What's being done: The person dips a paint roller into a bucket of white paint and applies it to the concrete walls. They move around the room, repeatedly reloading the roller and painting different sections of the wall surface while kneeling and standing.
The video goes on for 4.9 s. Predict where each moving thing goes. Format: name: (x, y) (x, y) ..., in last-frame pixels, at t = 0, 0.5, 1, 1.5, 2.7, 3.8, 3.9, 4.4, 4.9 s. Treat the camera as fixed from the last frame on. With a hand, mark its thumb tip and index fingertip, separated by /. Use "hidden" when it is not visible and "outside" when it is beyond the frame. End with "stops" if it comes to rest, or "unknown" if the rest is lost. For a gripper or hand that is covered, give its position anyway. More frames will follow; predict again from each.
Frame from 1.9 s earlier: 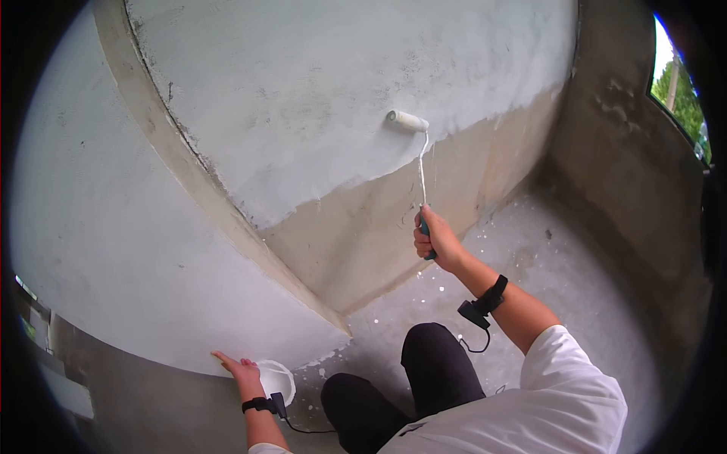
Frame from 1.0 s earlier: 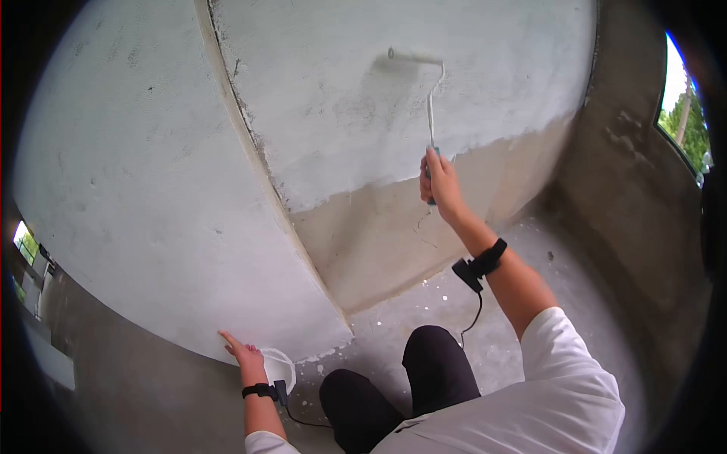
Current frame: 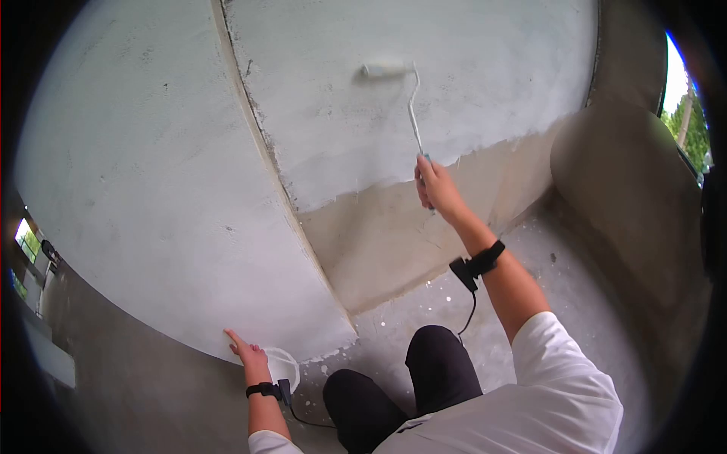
small paint roller with blue handle: (412, 113) (419, 82) (416, 110) (408, 170) (383, 210) (394, 207) (401, 229) (487, 161) (457, 194)
right hand: (420, 157)/(419, 178) (427, 122)/(425, 144) (427, 152)/(425, 172) (415, 212)/(416, 229) (393, 253)/(396, 268) (406, 246)/(411, 262) (415, 263)/(421, 276) (488, 184)/(483, 202) (458, 222)/(455, 241)

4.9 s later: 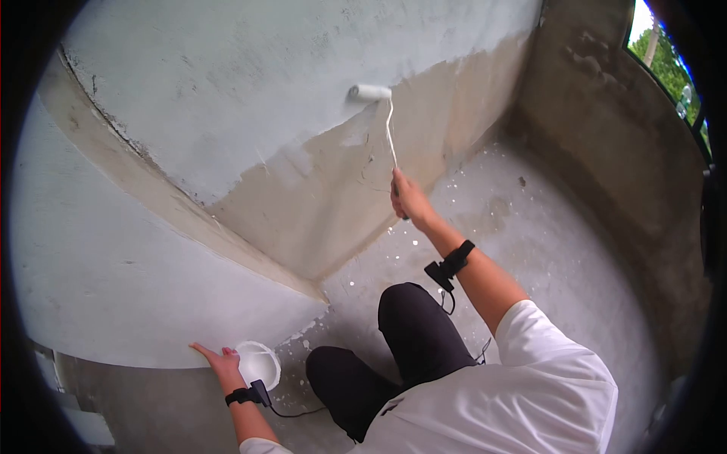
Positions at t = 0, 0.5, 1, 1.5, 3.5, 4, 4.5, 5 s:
small paint roller with blue handle: (389, 134) (371, 153) (354, 190) (357, 191) (675, 311) (658, 308) (620, 418) (626, 430)
white plastic paint bucket: (258, 365) (257, 366) (257, 367) (257, 366) outside outside hidden hidden
left hand: (189, 346)/(209, 343) (189, 346)/(207, 345) (189, 347)/(206, 343) (189, 347)/(204, 343) outside unknown
right hand: (396, 168)/(396, 191) (378, 188)/(379, 214) (366, 215)/(372, 237) (377, 223)/(383, 242) unknown

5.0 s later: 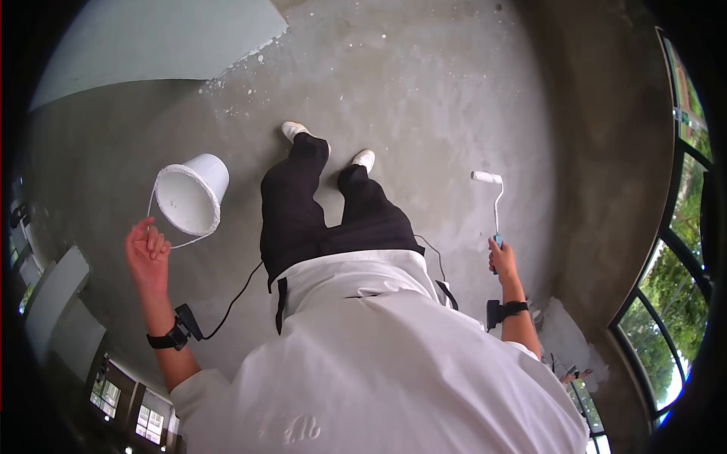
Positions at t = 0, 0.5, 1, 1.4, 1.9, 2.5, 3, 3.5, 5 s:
small paint roller with blue handle: (496, 210) (486, 196) (501, 153) (503, 202) (555, 113) hidden hidden hidden (633, 38)
white plastic paint bucket: (191, 196) (198, 217) (173, 159) (201, 53) outside hidden hidden hidden hidden
left hand: (135, 228)/(150, 219) (145, 237)/(162, 231) (145, 174)/(166, 170) (169, 35)/(190, 42) outside unknown
right hand: (490, 239)/(491, 249) (482, 225)/(485, 236) (496, 195)/(497, 212) (479, 236)/(475, 251) (545, 141)/(544, 155) unknown

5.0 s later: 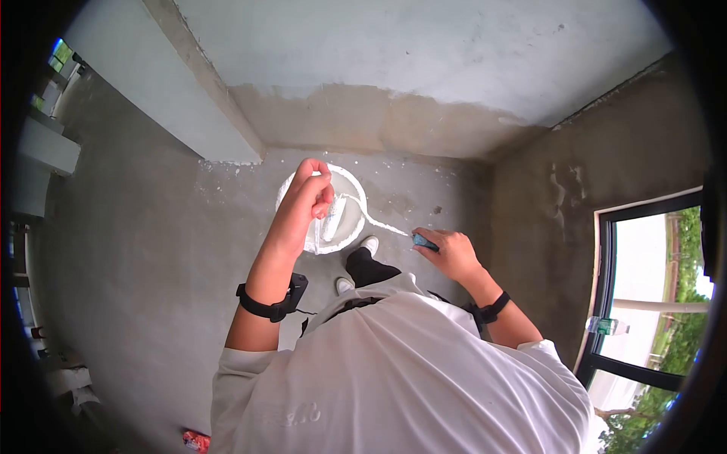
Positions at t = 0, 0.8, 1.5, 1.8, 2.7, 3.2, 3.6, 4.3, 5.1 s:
small paint roller with blue handle: (370, 220) (424, 230) (514, 189) (522, 173) (509, 139) (519, 139) (535, 141) (532, 138) (530, 138)
white plastic paint bucket: (325, 209) (394, 233) (522, 164) (498, 159) (394, 181) (419, 176) (427, 180) (390, 194) (360, 233)
left hand: (323, 177)/(328, 178) (386, 193)/(384, 198) (515, 137)/(510, 143) (491, 137)/(487, 142) (384, 156)/(378, 164) (407, 154)/(403, 161) (414, 156)/(412, 163) (374, 173)/(372, 182) (330, 217)/(332, 227)
right hand: (418, 247)/(418, 233) (460, 269)/(461, 255) (530, 222)/(528, 217) (523, 196)/(519, 200) (505, 149)/(496, 153) (513, 147)/(505, 151) (527, 148)/(519, 154) (524, 143)/(515, 146) (524, 148)/(519, 154)

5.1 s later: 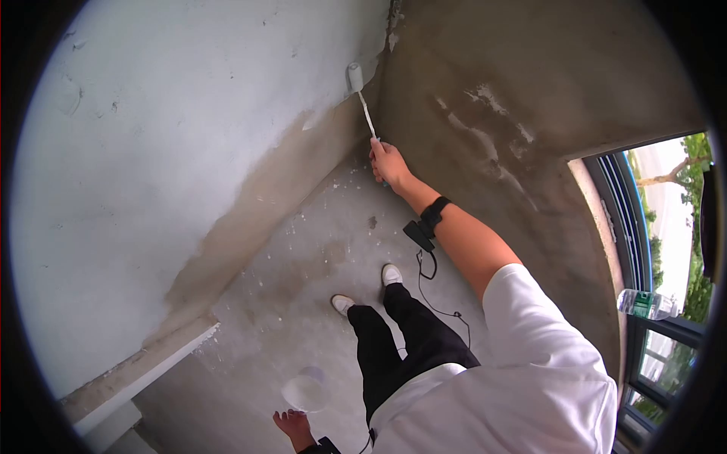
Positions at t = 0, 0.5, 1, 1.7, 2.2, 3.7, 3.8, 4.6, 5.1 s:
small paint roller with blue handle: (366, 111) (384, 90) (380, 89) (344, 128) (305, 158) (299, 118) (270, 142) (191, 223) (198, 180)
white plastic paint bucket: (306, 390) (301, 396) (299, 376) (292, 398) (310, 445) (220, 418) (218, 414) (240, 431) (226, 432)
left hand: (273, 412)/(283, 413) (267, 419)/(277, 420) (262, 403)/(272, 404) (263, 421)/(267, 418) outside (199, 421)/(201, 409) (198, 417)/(201, 406) (233, 432)/(238, 428) (222, 434)/(226, 430)
right hand: (371, 139)/(372, 155) (381, 118)/(377, 134) (374, 118)/(370, 131) (351, 159)/(354, 174) (309, 186)/(310, 206) (302, 121)/(304, 149) (273, 142)/(273, 170) (200, 228)/(211, 243) (206, 181)/(214, 206)

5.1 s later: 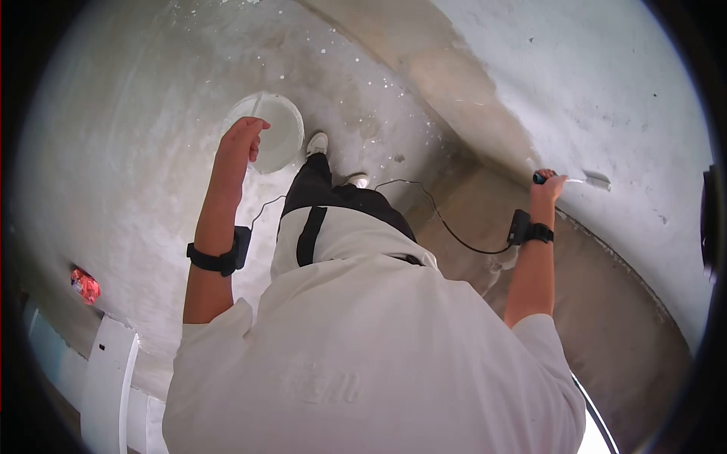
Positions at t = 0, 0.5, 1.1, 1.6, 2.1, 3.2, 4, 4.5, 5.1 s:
small paint roller with blue handle: (573, 180) (573, 184) (547, 147) (582, 147) (595, 162) (596, 149) (537, 262) (536, 251) (547, 195)
white plastic paint bucket: (267, 132) (270, 132) (306, 136) (311, 147) (294, 152) (230, 158) (311, 152) (330, 159) (304, 185)
left hand: (257, 124)/(268, 128) (253, 121)/(267, 127) (286, 126)/(296, 130) (292, 136)/(302, 141) (267, 135)/(280, 139) (203, 148)/(215, 145) (263, 126)/(275, 126) (303, 136)/(303, 146) (274, 167)/(278, 175)
right hand: (566, 176)/(553, 171) (566, 181)/(552, 177) (530, 157)/(516, 161) (555, 166)/(555, 172) (566, 180)/(560, 186) (579, 147)/(565, 155) (513, 277)/(505, 281) (526, 258)/(517, 256) (540, 193)/(530, 190)

